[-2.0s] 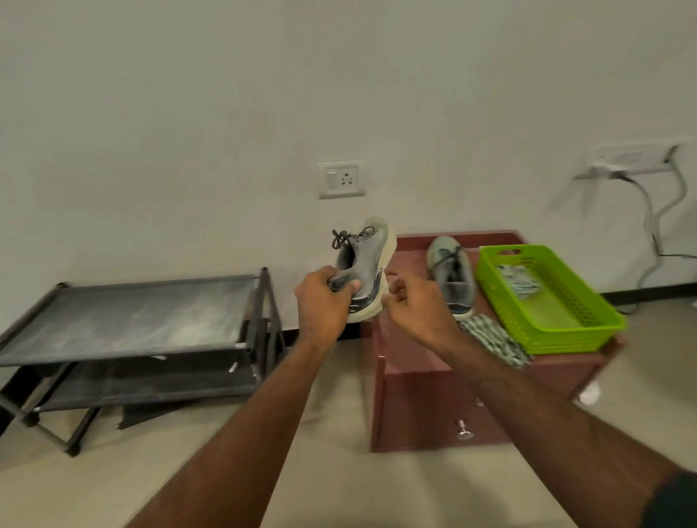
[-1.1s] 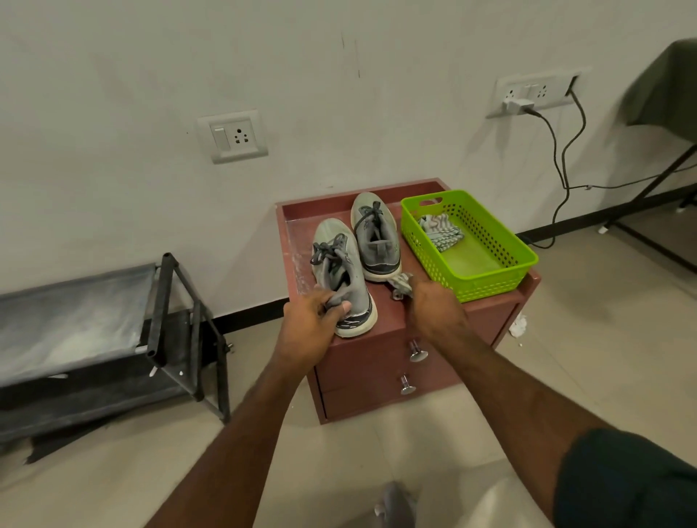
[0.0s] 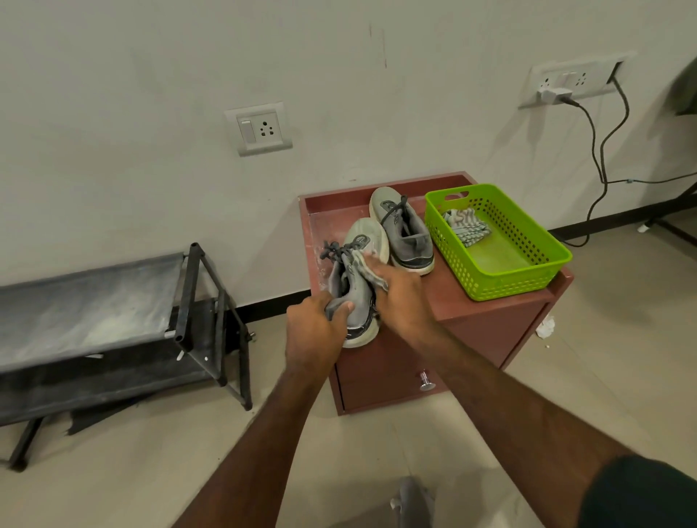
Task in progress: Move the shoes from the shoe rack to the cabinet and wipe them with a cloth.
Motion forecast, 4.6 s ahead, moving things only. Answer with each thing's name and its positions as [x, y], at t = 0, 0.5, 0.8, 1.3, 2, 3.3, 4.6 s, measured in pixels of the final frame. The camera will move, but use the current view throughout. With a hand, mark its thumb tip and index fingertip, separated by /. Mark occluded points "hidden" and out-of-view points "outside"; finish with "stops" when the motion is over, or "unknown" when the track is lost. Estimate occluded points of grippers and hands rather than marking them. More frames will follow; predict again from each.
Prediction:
grey sneaker: [355, 283] [354, 276] [345, 269] [343, 269] [347, 268] [355, 269] [356, 274]
checked cloth: [368, 271] [387, 269] [361, 307] [367, 283] [358, 294] [348, 295] [355, 333]
left hand: [349, 302]/[338, 318] [340, 290]/[329, 312] [331, 290]/[324, 310] [327, 294]/[318, 314] [327, 295]/[320, 312] [318, 297]/[316, 308] [321, 295]/[317, 307]
right hand: [376, 284]/[362, 253] [393, 282]/[380, 251] [387, 314]/[356, 294] [382, 298]/[355, 271] [378, 305]/[346, 287] [367, 314]/[334, 306] [385, 335]/[341, 327]

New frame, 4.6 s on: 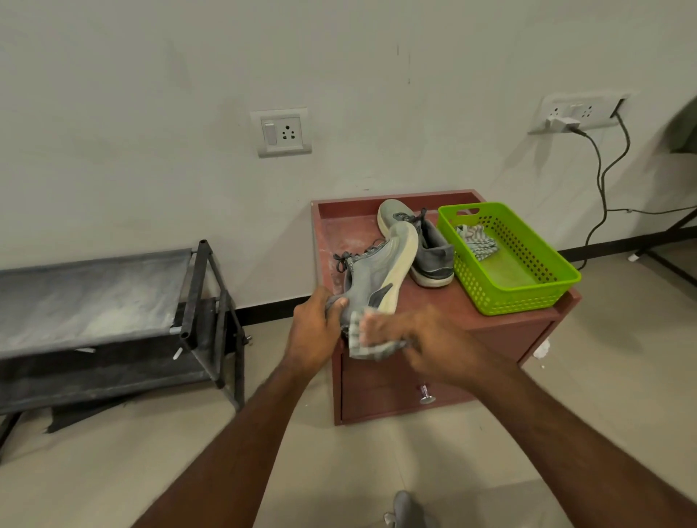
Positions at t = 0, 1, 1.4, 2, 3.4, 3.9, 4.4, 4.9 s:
checked cloth: [369, 339] [391, 321] [393, 287] [378, 332] [401, 293] [400, 294] [377, 294] [398, 281]
left hand: [340, 298]/[336, 309] [368, 302]/[364, 271] [363, 301]/[361, 275] [354, 300]/[359, 274] [359, 298]/[359, 276] [358, 299]/[359, 275] [344, 286]/[351, 270] [378, 317]/[376, 295]
right hand: [406, 341]/[362, 331] [408, 330]/[378, 309] [412, 301]/[384, 276] [406, 336]/[373, 328] [423, 307]/[395, 279] [421, 301]/[394, 278] [401, 308]/[376, 274] [420, 303]/[396, 265]

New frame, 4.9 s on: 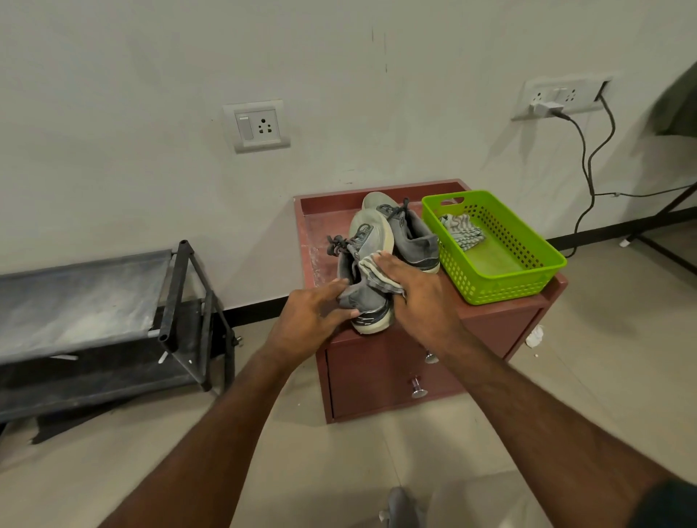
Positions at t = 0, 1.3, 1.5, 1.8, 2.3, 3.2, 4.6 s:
grey sneaker: [363, 270] [358, 264] [357, 266] [349, 254] [350, 264] [354, 265] [370, 265]
checked cloth: [378, 273] [372, 342] [406, 281] [368, 290] [385, 294] [328, 354] [396, 325]
left hand: [357, 311]/[355, 288] [350, 279]/[346, 296] [352, 280]/[346, 302] [350, 279]/[347, 300] [355, 281]/[344, 306] [344, 269]/[346, 282] [369, 324]/[346, 267]
right hand: [401, 295]/[375, 257] [387, 352]/[362, 339] [423, 300]/[399, 260] [378, 329]/[346, 305] [420, 315]/[385, 281] [363, 339]/[330, 325] [378, 319]/[389, 300]

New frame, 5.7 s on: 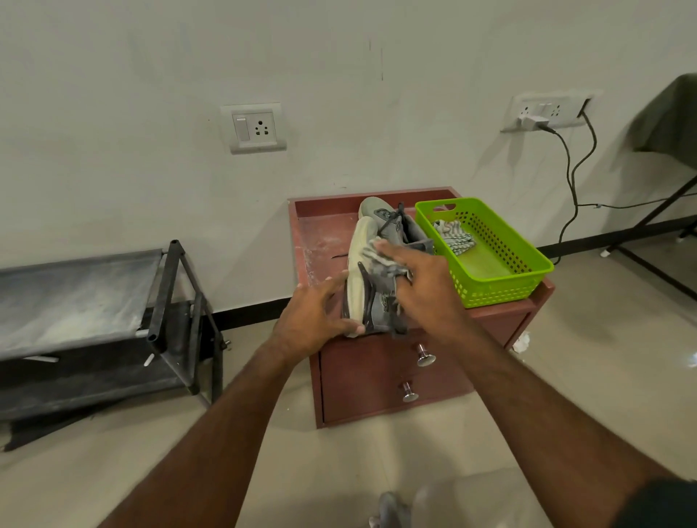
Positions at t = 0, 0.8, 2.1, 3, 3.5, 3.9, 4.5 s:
grey sneaker: [368, 278] [368, 268] [364, 263] [360, 266] [367, 280] [367, 276] [352, 263]
checked cloth: [384, 259] [380, 294] [367, 290] [367, 304] [368, 348] [397, 346] [395, 286]
left hand: [373, 333]/[348, 269] [364, 325]/[358, 268] [358, 337]/[356, 267] [351, 336]/[354, 267] [355, 332]/[354, 269] [370, 332]/[354, 270] [377, 324]/[348, 272]
right hand: [396, 277]/[375, 245] [403, 315]/[369, 291] [388, 308]/[367, 274] [392, 339]/[375, 291] [387, 381]/[378, 331] [409, 359]/[408, 316] [407, 303]/[387, 268]

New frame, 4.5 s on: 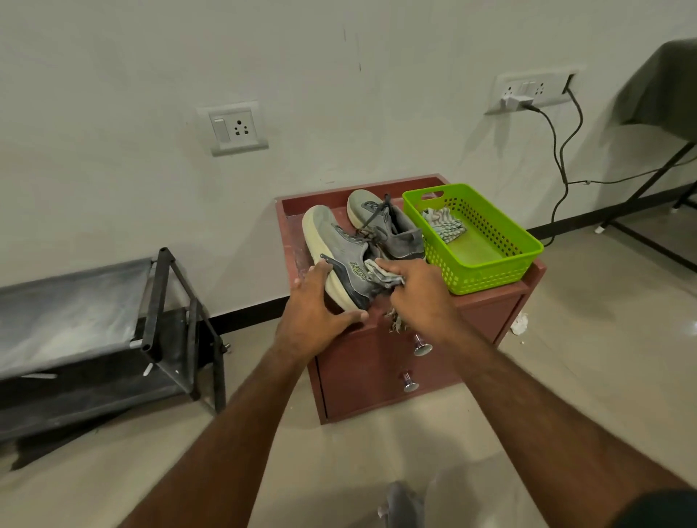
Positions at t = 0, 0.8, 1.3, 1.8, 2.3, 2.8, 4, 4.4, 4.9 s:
grey sneaker: [340, 258] [347, 267] [345, 285] [342, 295] [341, 306] [343, 304] [352, 303] [352, 303] [345, 301]
checked cloth: [384, 279] [334, 284] [363, 280] [337, 301] [364, 297] [355, 280] [370, 245] [350, 242] [352, 260]
left hand: [368, 318]/[337, 268] [345, 327]/[333, 286] [342, 323]/[321, 282] [347, 341]/[329, 298] [348, 338]/[327, 291] [353, 325]/[329, 284] [351, 325]/[339, 288] [349, 328]/[337, 290] [345, 323]/[330, 287]
right hand: [398, 295]/[375, 261] [368, 298]/[337, 269] [368, 295]/[348, 269] [362, 313]/[331, 282] [376, 305]/[355, 274] [380, 300]/[357, 265] [384, 257]/[365, 229] [370, 259]/[349, 228] [370, 281]/[346, 253]

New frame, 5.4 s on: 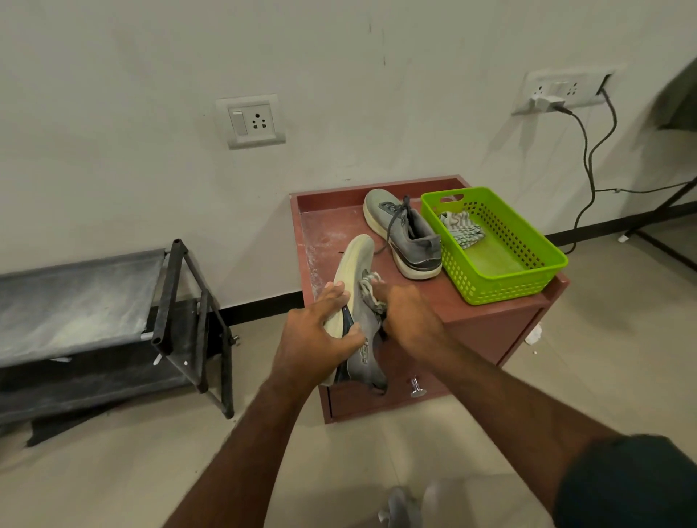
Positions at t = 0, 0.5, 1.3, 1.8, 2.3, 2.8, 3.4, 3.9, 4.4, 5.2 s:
grey sneaker: [355, 310] [358, 308] [355, 308] [357, 311] [364, 311] [362, 310] [360, 310] [359, 303] [356, 335] [362, 330]
checked cloth: [372, 292] [372, 298] [364, 307] [363, 285] [379, 295] [399, 311] [410, 346] [424, 294] [393, 320] [369, 300]
left hand: [358, 329]/[343, 290] [361, 329]/[346, 292] [362, 329]/[347, 289] [371, 333]/[349, 285] [370, 333]/[355, 288] [379, 356]/[350, 286] [369, 383]/[339, 290] [321, 295]/[318, 300] [337, 283]/[345, 275] [319, 319]/[329, 289]
right hand: [390, 309]/[377, 287] [382, 315]/[372, 304] [378, 321]/[364, 302] [386, 311]/[364, 269] [389, 310]/[368, 284] [408, 316]/[384, 292] [410, 345]/[400, 328] [432, 299]/[418, 249] [393, 324]/[375, 295] [361, 304]/[365, 305]

